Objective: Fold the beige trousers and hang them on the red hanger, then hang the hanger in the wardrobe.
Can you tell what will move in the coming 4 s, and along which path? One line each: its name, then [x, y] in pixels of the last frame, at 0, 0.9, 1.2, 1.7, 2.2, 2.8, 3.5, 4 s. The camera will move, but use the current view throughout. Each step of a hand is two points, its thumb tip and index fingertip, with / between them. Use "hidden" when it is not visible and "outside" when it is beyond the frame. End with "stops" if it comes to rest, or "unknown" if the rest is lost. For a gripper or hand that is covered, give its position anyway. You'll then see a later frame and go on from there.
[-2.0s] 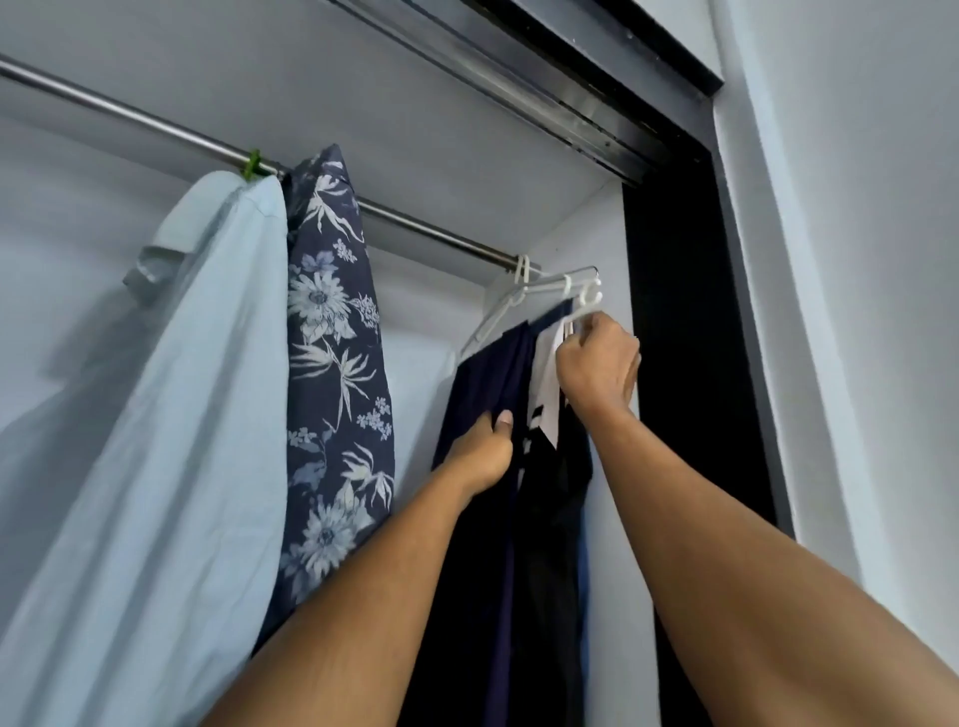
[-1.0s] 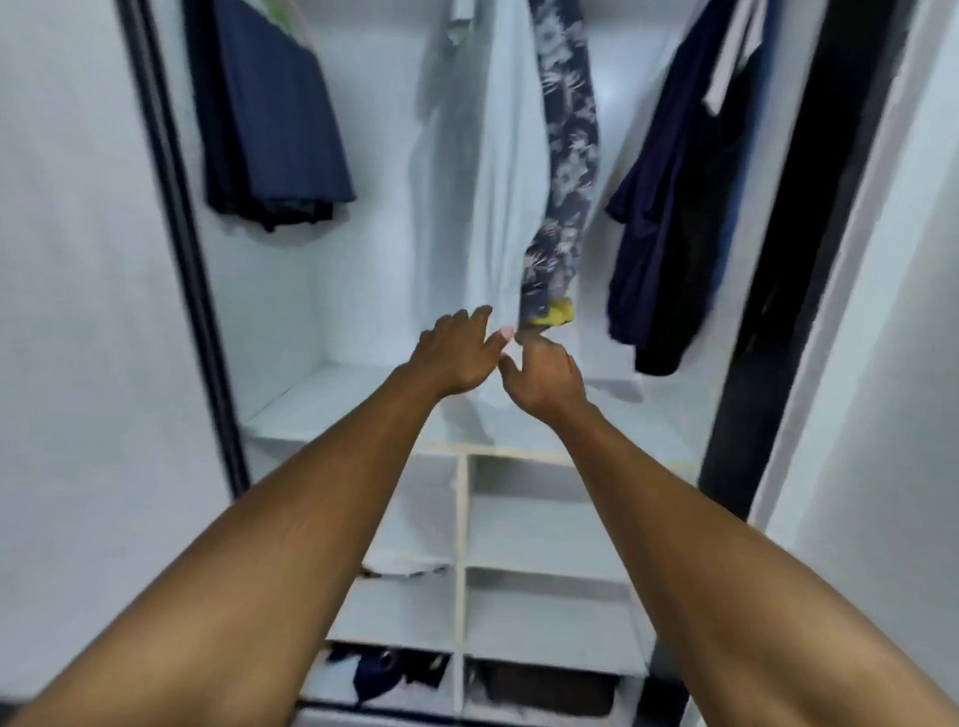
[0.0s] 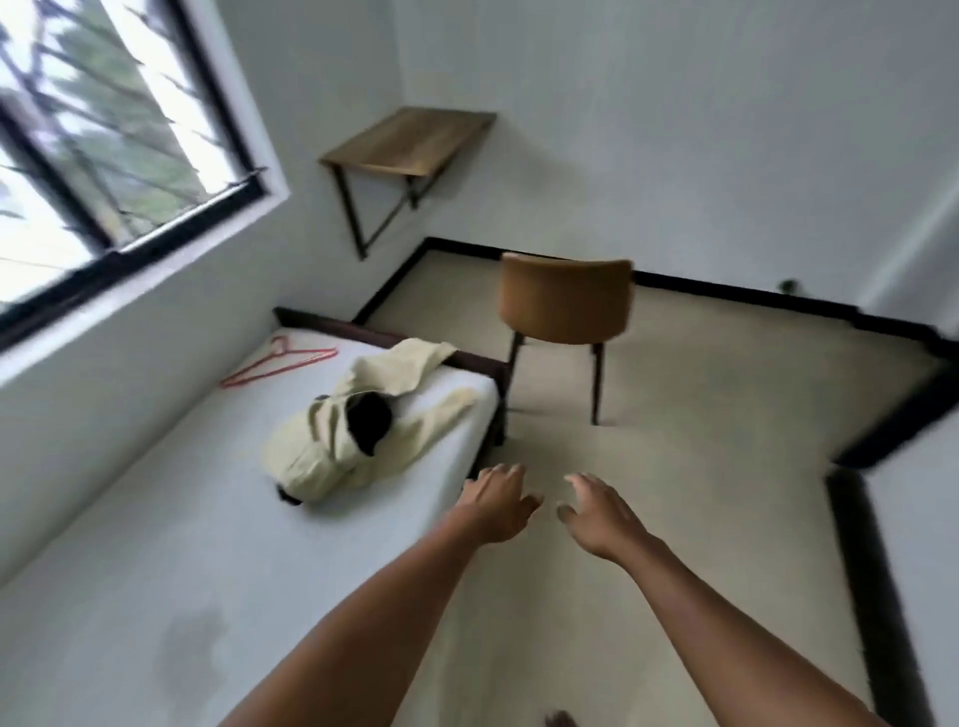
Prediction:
beige trousers: [337, 432] [337, 432] [341, 436] [339, 439] [304, 321] [325, 311] [325, 352] [246, 545]
left hand: [539, 495]/[516, 473] [323, 407]/[303, 399] [314, 398]/[295, 395] [279, 387]/[259, 391] [217, 298]/[192, 278] [173, 261]/[179, 275] [93, 428]/[165, 453] outside
right hand: [556, 502]/[569, 475] [351, 402]/[356, 401] [334, 393]/[331, 394] [311, 362]/[314, 354] [215, 193]/[206, 191] [193, 65]/[192, 73] [82, 61]/outside [0, 458]/[58, 457]

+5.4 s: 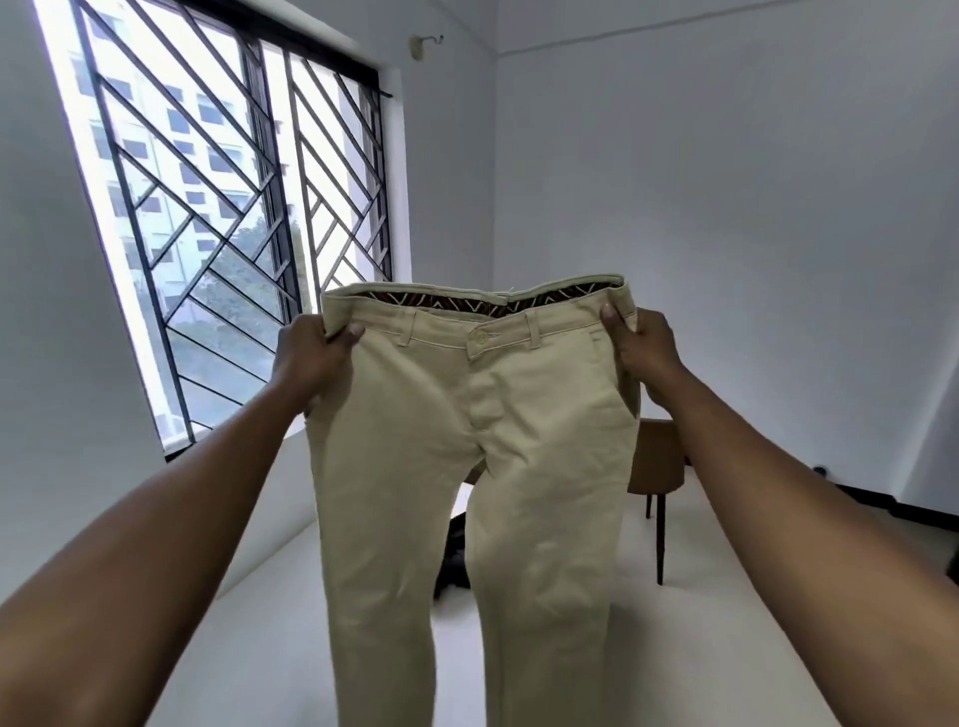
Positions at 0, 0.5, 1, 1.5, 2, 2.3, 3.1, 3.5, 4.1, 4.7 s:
beige trousers: [479, 450] [453, 478] [433, 537] [434, 517] [460, 541] [432, 599] [343, 666] [360, 664] [364, 682] [367, 682]
left hand: [358, 325]/[345, 348] [376, 321]/[362, 342] [456, 330]/[438, 363] [379, 375]/[385, 358] [381, 477]/[383, 496] [340, 555]/[363, 566] [286, 613]/[285, 619] [273, 619]/[273, 639] outside outside
right hand: [601, 297]/[599, 333] [553, 321]/[564, 334] [457, 339]/[438, 354] [468, 401]/[461, 368] [455, 401]/[456, 386] [440, 484]/[425, 485] [354, 578]/[353, 571] [369, 563]/[389, 560] outside outside

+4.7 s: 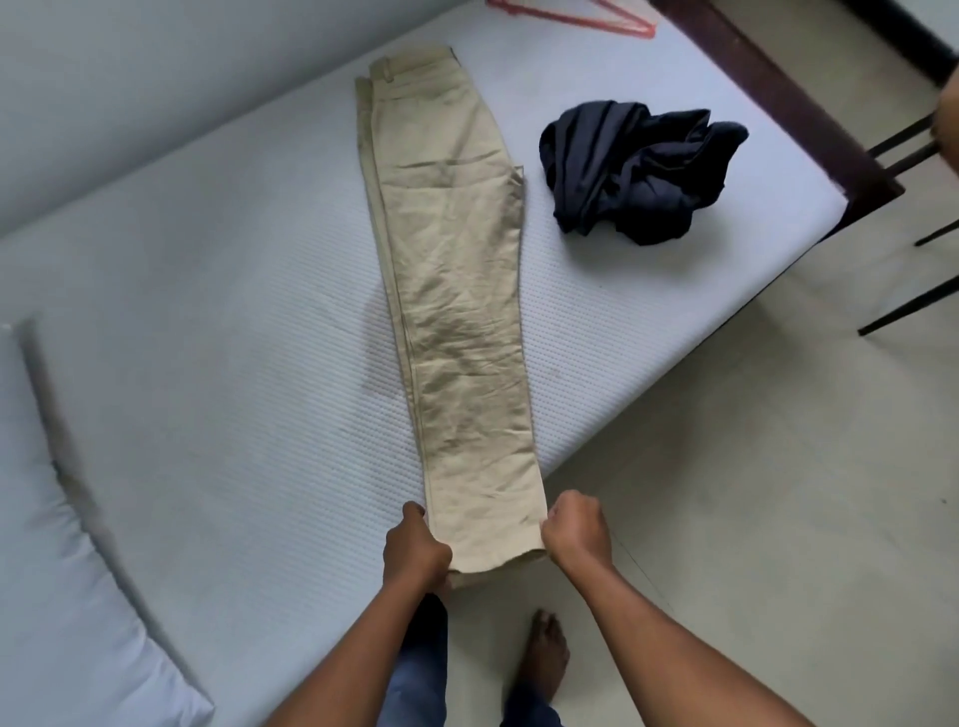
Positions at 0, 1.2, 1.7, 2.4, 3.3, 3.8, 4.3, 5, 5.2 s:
beige trousers: [457, 315] [440, 220] [439, 217] [448, 225] [444, 213] [443, 231] [404, 173] stops
left hand: [433, 560]/[426, 521] [358, 188]/[338, 220] [365, 191]/[357, 214] [363, 172]/[364, 211] [379, 181]/[360, 212] [368, 185]/[369, 191] [483, 216]/[483, 197] [571, 110]/[562, 95] [584, 106]/[565, 113]
right hand: [558, 524]/[553, 527] [457, 120]/[447, 123] [437, 104]/[449, 81] [425, 69]/[459, 56] [485, 138]/[503, 123] [518, 167]/[514, 154] [537, 177]/[524, 164] [642, 64]/[636, 56] [655, 40]/[653, 27]

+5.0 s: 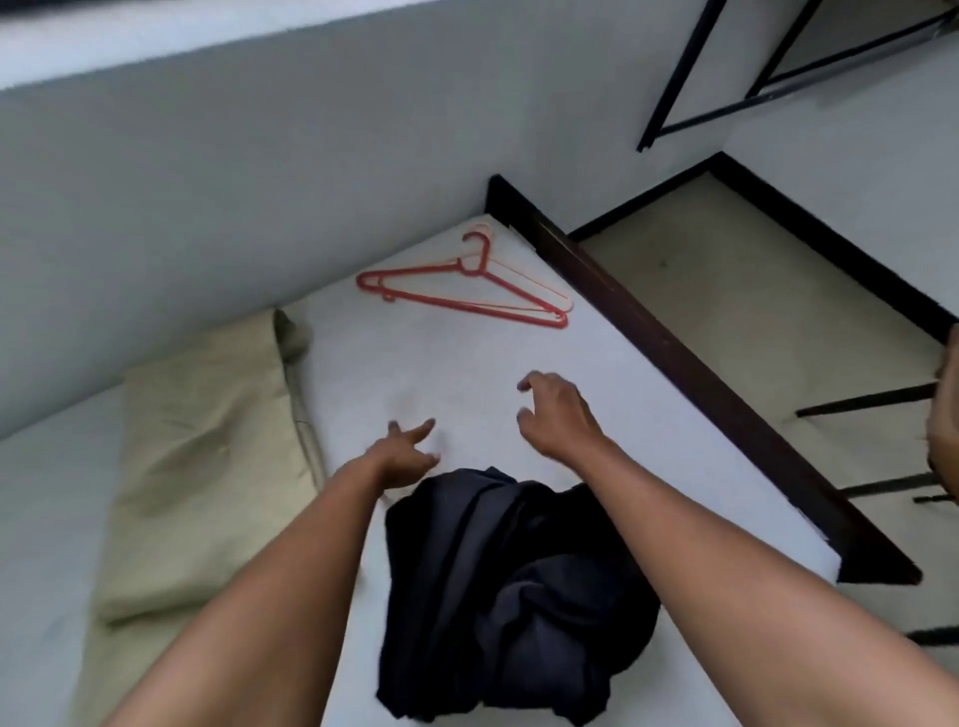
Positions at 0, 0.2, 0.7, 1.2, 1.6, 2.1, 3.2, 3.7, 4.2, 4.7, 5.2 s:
beige trousers: [195, 510] [195, 510] [195, 510] [195, 510] [195, 510] outside [204, 708] outside outside outside [215, 593]
red hanger: [469, 288] [469, 288] [464, 307] [296, 399] outside outside outside outside outside outside outside
left hand: [436, 456]/[431, 417] [459, 438]/[443, 426] [458, 427]/[441, 428] [211, 508]/[290, 506] outside outside outside outside outside outside outside
right hand: [528, 411]/[525, 388] [555, 354]/[554, 328] [546, 364]/[554, 361] [454, 515]/[449, 500] outside outside outside outside outside outside [201, 650]/[210, 652]

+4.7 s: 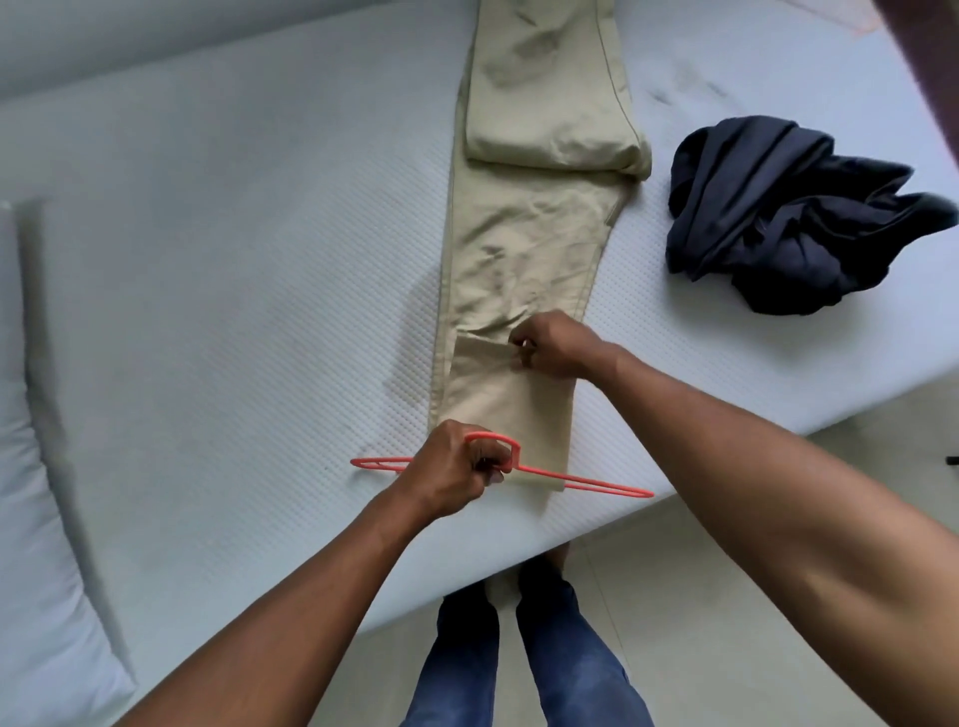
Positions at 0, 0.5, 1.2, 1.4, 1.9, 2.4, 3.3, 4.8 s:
beige trousers: [536, 217] [536, 172] [538, 173] [540, 176] [536, 176] [540, 161] [534, 175] [537, 180]
red hanger: [502, 471] [531, 364] [526, 409] stops
left hand: [485, 472]/[505, 470] [526, 367]/[536, 363] [517, 281]/[501, 294] [503, 180]/[483, 185] [506, 165]/[488, 162] [479, 185]/[473, 180] [510, 193]/[501, 166] [494, 230]/[455, 201]
right hand: [516, 363]/[515, 354] [549, 186]/[544, 199] [580, 208]/[592, 213] [590, 197]/[590, 211] [597, 175]/[599, 182] [594, 189]/[592, 174] [600, 66]/[605, 73] [579, 262]/[580, 254]

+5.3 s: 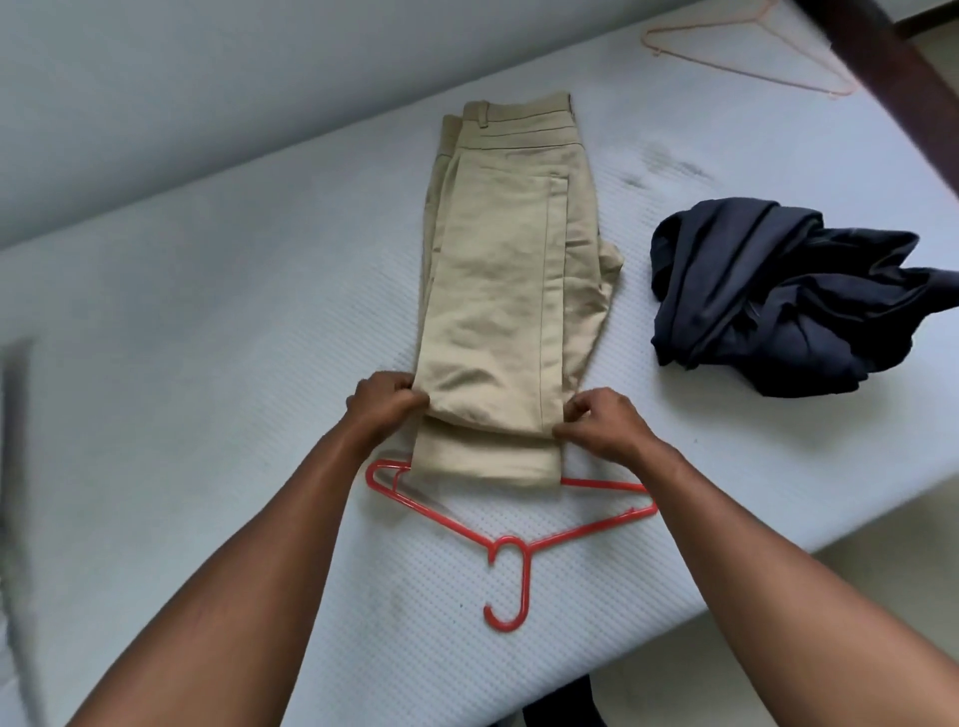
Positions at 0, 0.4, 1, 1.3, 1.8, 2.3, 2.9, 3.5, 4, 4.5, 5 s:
beige trousers: [506, 285] [506, 291] [503, 303] [504, 315] [507, 318] [503, 324] [503, 314] [501, 326] [491, 348] [497, 356] [485, 396]
red hanger: [512, 519] [512, 519] [512, 519] [512, 519] [510, 528] [474, 528] [469, 530] [457, 534] [451, 522] [450, 480] [479, 431]
left hand: [429, 398]/[426, 404] [431, 463]/[421, 446] [416, 487]/[412, 479] [431, 549]/[435, 552] [391, 466]/[380, 478] [332, 488]/[351, 516] [451, 556]/[447, 547] [459, 573]/[456, 556] [459, 549]/[466, 539] [407, 540]/[385, 524] outside
right hand: [553, 430]/[572, 434] [550, 477]/[563, 482] [529, 471]/[542, 476] [536, 493]/[561, 487] [577, 466]/[582, 455] [535, 474]/[564, 464] [557, 439]/[560, 444] [449, 516]/[443, 499] [407, 500]/[465, 576] [458, 426]/[456, 479] [565, 386]/[554, 400]

